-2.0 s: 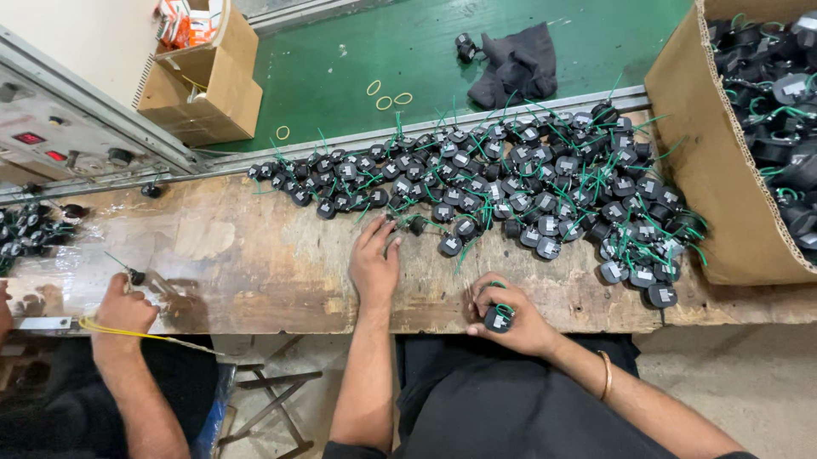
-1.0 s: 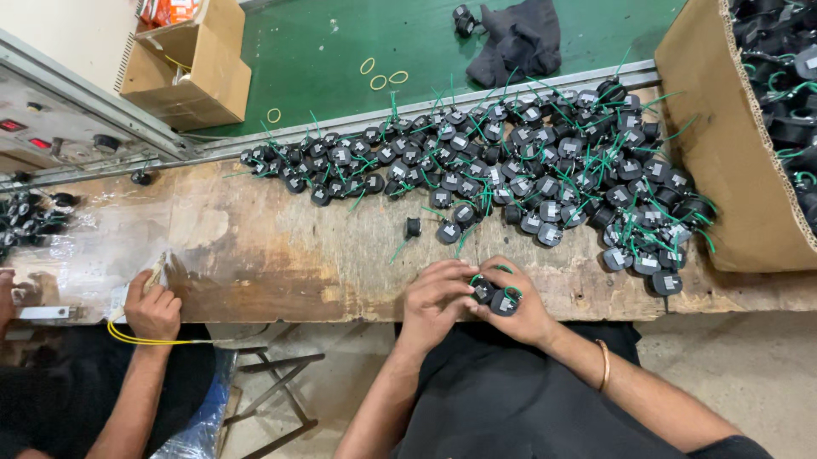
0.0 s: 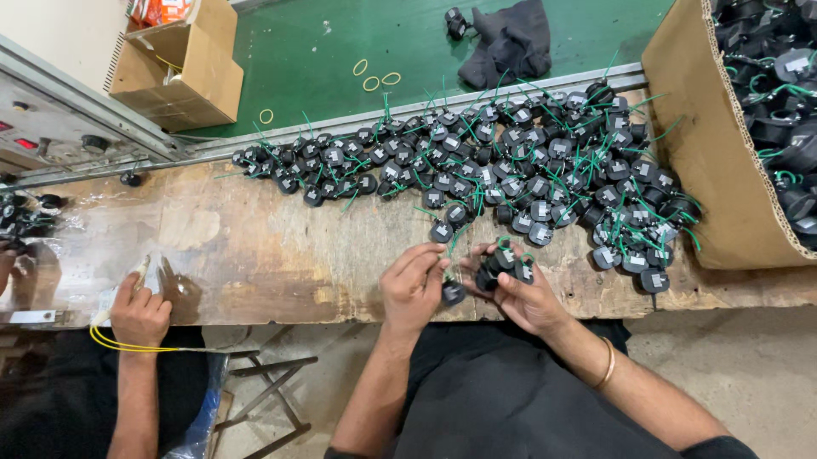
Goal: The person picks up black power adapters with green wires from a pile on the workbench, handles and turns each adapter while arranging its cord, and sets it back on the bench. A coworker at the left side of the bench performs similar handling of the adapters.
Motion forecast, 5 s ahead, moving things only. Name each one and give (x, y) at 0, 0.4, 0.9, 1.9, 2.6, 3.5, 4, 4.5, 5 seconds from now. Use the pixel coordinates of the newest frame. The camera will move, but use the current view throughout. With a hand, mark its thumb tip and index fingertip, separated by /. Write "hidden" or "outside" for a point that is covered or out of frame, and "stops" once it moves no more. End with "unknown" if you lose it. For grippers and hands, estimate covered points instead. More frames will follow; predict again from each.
black adapter with green wire: (522, 272) (520, 277) (521, 282) (524, 270) (525, 276) (509, 280) (501, 288) (527, 286) hidden
black adapter with green wire: (502, 259) (501, 260) (504, 262) (510, 253) (507, 261) (486, 251) (479, 261) (507, 258) hidden
black adapter with green wire: (452, 292) (478, 270) (482, 283) (483, 274) (478, 290) (478, 277) (468, 286) (482, 286) hidden
left hand: (441, 259)/(436, 255) (462, 271)/(459, 263) (481, 268)/(461, 262) (474, 261)/(471, 251) (445, 245)/(442, 244) (477, 259)/(474, 248) (480, 278)/(458, 276) (390, 250)/(384, 242) (397, 253)/(390, 244)
right hand: (501, 280)/(490, 255) (485, 286)/(486, 258) (489, 295)/(491, 257) (500, 279)/(498, 244) (495, 288)/(493, 253) (486, 287)/(477, 240) (471, 303)/(470, 251) (496, 297)/(504, 245) (710, 91)/(746, 29)

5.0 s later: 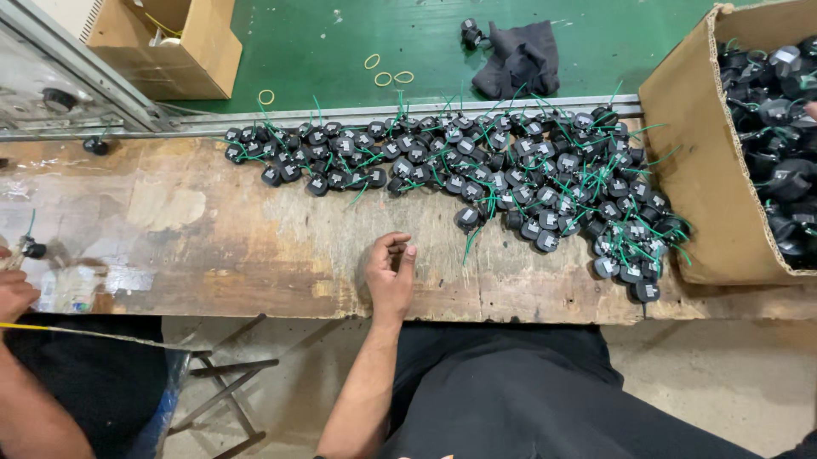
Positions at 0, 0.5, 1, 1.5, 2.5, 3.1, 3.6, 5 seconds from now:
bunch of black adapters with green wires: (322, 154) (322, 154) (340, 155) (348, 178) (361, 180) (407, 201) stops
black adapter with green wire: hidden hidden hidden hidden hidden hidden (373, 269) (495, 317)
left hand: (414, 249)/(406, 239) (416, 243)/(404, 229) (438, 126)/(417, 87) (442, 221)/(429, 175) (348, 120)/(328, 91) (301, 216)/(299, 205) (380, 279)/(365, 269) (495, 325)/(485, 316)
right hand: (739, 121)/(777, 72) (608, 256)/(596, 229) (463, 298)/(452, 280) (458, 319)/(440, 295) (445, 318)/(432, 297) (455, 317)/(446, 302) (487, 310)/(477, 301) (487, 333)/(480, 313)

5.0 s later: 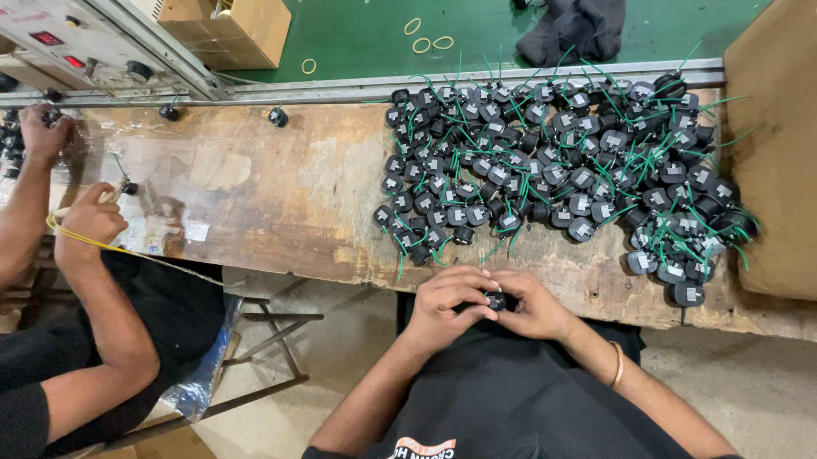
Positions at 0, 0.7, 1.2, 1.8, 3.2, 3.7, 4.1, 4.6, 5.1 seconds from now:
black adapter with green wire: (495, 301) (494, 294) (496, 290) (502, 284) (503, 279) (507, 273) (509, 297) (512, 283) (504, 282)
black adapter with green wire: (419, 254) (419, 257) (411, 263) (493, 295) (502, 293) (504, 284) hidden hidden hidden
black adapter with green wire: hidden hidden (404, 245) (404, 245) (404, 245) (427, 276) (489, 301) (490, 290) (528, 290)
left hand: (491, 310)/(480, 299) (421, 253)/(415, 226) (393, 255)/(381, 237) (475, 274)/(473, 266) (385, 258)/(382, 251) (414, 271)/(416, 272) (477, 278)/(485, 271) (481, 297)/(474, 288) (388, 258)/(385, 250)
right hand: (488, 316)/(483, 295) (489, 303)/(473, 280) (488, 296)/(475, 283) (483, 309)/(479, 267) (486, 298)/(477, 290) (485, 298)/(483, 268) (483, 321)/(481, 285) (483, 303)/(482, 278) (491, 303)/(506, 289)

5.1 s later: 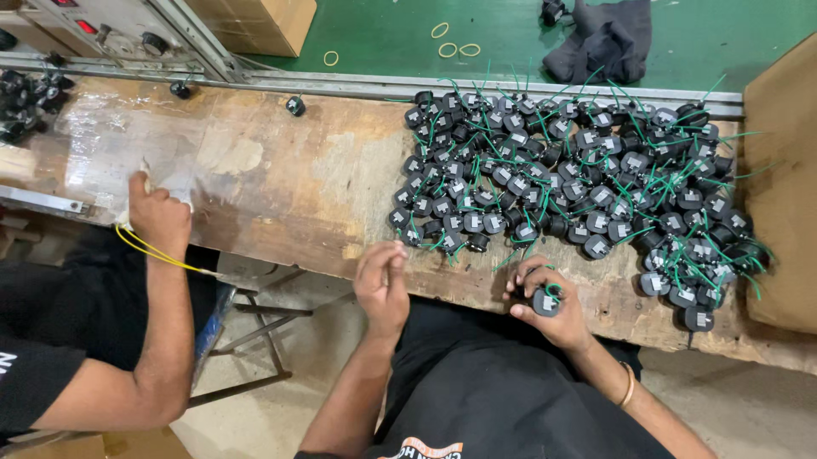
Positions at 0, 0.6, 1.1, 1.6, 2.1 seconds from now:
black adapter with green wire: (546, 302) (536, 308) (532, 310) (542, 305) (528, 319)
black adapter with green wire: (411, 235) (399, 226) (500, 307) (502, 295) (500, 309)
left hand: (408, 258)/(406, 249) (378, 230)/(378, 219) (488, 280)/(498, 275) (485, 287)/(488, 284) (499, 283)/(503, 280)
right hand: (509, 313)/(525, 300) (500, 317)/(516, 305) (501, 322)/(503, 279) (506, 310)/(499, 280) (498, 328)/(498, 294)

